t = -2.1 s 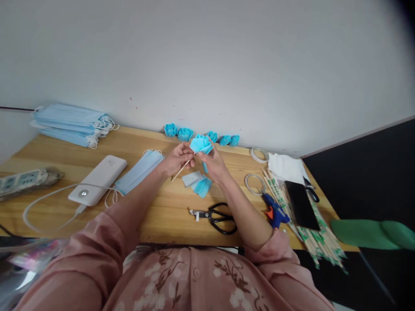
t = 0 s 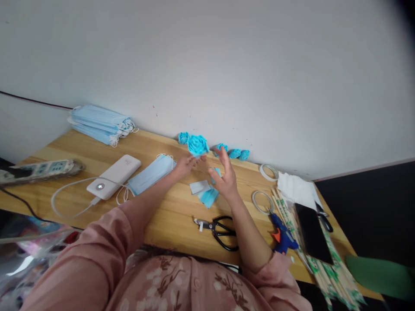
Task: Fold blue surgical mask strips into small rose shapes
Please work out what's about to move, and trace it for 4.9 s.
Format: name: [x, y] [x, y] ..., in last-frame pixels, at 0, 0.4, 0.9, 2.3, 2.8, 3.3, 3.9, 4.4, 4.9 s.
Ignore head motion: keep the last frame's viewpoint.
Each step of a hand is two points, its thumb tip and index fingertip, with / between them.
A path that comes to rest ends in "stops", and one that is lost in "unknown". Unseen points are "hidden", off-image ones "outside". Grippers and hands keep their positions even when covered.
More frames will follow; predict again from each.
blue mask rose on a stick: [198, 145] [173, 127] [182, 131] [200, 146] [232, 132] [219, 138] [209, 144] stops
left hand: [200, 157]/[201, 159] [188, 144]/[189, 147] [192, 148]/[193, 150] [195, 156]/[198, 159] [193, 150]/[192, 141] [194, 150]/[193, 142] [193, 152]/[195, 146] stops
right hand: [209, 168]/[221, 146] [216, 150]/[215, 144] [206, 140]/[205, 137] [193, 156]/[196, 124] [223, 133]/[235, 121] [213, 139]/[221, 130] [216, 145]/[221, 135] [214, 146]/[213, 142] [206, 146]/[212, 136]

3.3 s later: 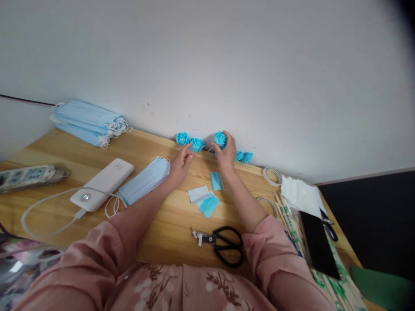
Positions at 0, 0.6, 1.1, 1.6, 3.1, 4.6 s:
blue mask rose on a stick: [220, 140] [209, 146] stops
left hand: [193, 154]/[192, 145] [192, 156]/[194, 148] [192, 156]/[194, 150] [192, 156]/[195, 150] [192, 156]/[196, 153] [192, 156]/[196, 156]
right hand: [214, 141]/[223, 132] [217, 148]/[223, 137] [215, 149]/[214, 143] [206, 149]/[213, 137] [226, 156]/[237, 144] [240, 160]/[245, 154]

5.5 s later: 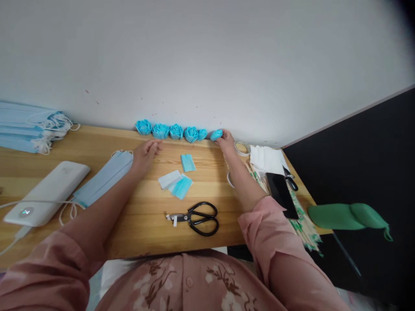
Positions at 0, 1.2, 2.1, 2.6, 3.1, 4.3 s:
left hand: [156, 142]/[162, 143] [159, 145]/[165, 144] [162, 148]/[167, 147] [168, 149]/[173, 142] [167, 145]/[172, 140] [142, 126]/[144, 127]
right hand: [216, 137]/[218, 130] [201, 139]/[205, 136] [212, 146]/[210, 141] [200, 161]/[195, 154] [201, 160]/[197, 156] [199, 162]/[193, 159]

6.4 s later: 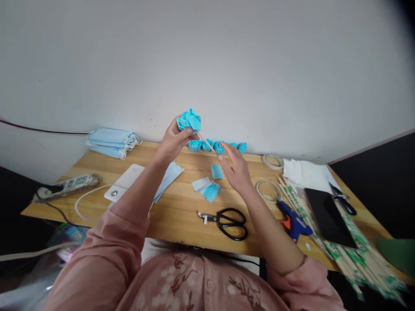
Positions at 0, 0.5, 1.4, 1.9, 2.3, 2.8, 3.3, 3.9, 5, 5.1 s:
blue mask rose on a stick: [189, 121] [209, 140] [219, 142] [217, 146] [217, 156] [216, 159] [219, 157] [219, 161] [215, 161] [214, 161]
left hand: [193, 129]/[190, 123] [205, 162]/[197, 121] [224, 159]/[202, 113] [212, 155]/[204, 121] [220, 172]/[222, 137] [221, 172]/[225, 151] [209, 173]/[213, 135] [217, 181]/[222, 143] [209, 148]/[208, 148] [211, 150]/[208, 152]
right hand: [220, 157]/[217, 146] [217, 160]/[212, 158] [221, 161]/[218, 163] [220, 163]/[216, 165] [217, 166]/[215, 165] [216, 167]/[215, 166] [219, 165]/[219, 163] [216, 167]/[218, 165] stops

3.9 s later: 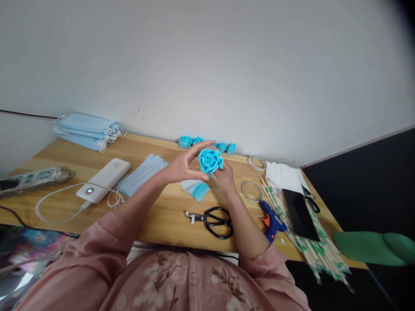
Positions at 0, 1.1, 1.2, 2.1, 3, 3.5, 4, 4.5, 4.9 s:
blue mask rose on a stick: [210, 161] [205, 160] [205, 160] [209, 148] [201, 120] [169, 116] [174, 136] stops
left hand: [209, 182]/[216, 142] [203, 147]/[202, 147] [205, 149]/[201, 151] [196, 132]/[194, 138] [196, 138]/[194, 138] [170, 128]/[172, 129] [169, 141]/[170, 142] [175, 140]/[172, 132] [174, 141]/[172, 133]
right hand: [207, 166]/[208, 164] [204, 167]/[206, 165] [204, 167]/[206, 165] [207, 164]/[209, 164] [211, 160]/[207, 156] stops

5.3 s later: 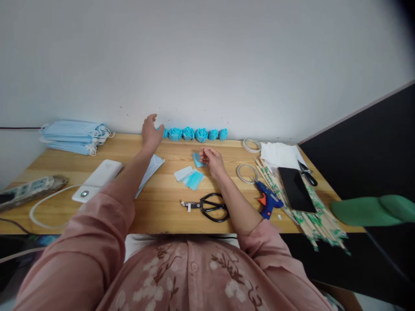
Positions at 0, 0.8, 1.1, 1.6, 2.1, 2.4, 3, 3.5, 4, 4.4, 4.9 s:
left hand: [162, 127]/[157, 117] [184, 152]/[189, 152] [186, 153]/[190, 154] [188, 155]/[191, 155] [188, 155]/[192, 156] [188, 155]/[193, 156] [187, 154]/[192, 154] [184, 151]/[188, 152] [197, 161]/[198, 159] [194, 157]/[192, 158] [193, 155]/[195, 152]
right hand: [203, 146]/[202, 149] [213, 145]/[211, 150] [208, 143]/[209, 139] [200, 139]/[208, 129] [202, 139]/[204, 127] [211, 134]/[208, 128] [205, 148]/[202, 147] [203, 157]/[203, 158] [200, 159]/[202, 150] [198, 153]/[195, 147] [200, 154]/[199, 151]

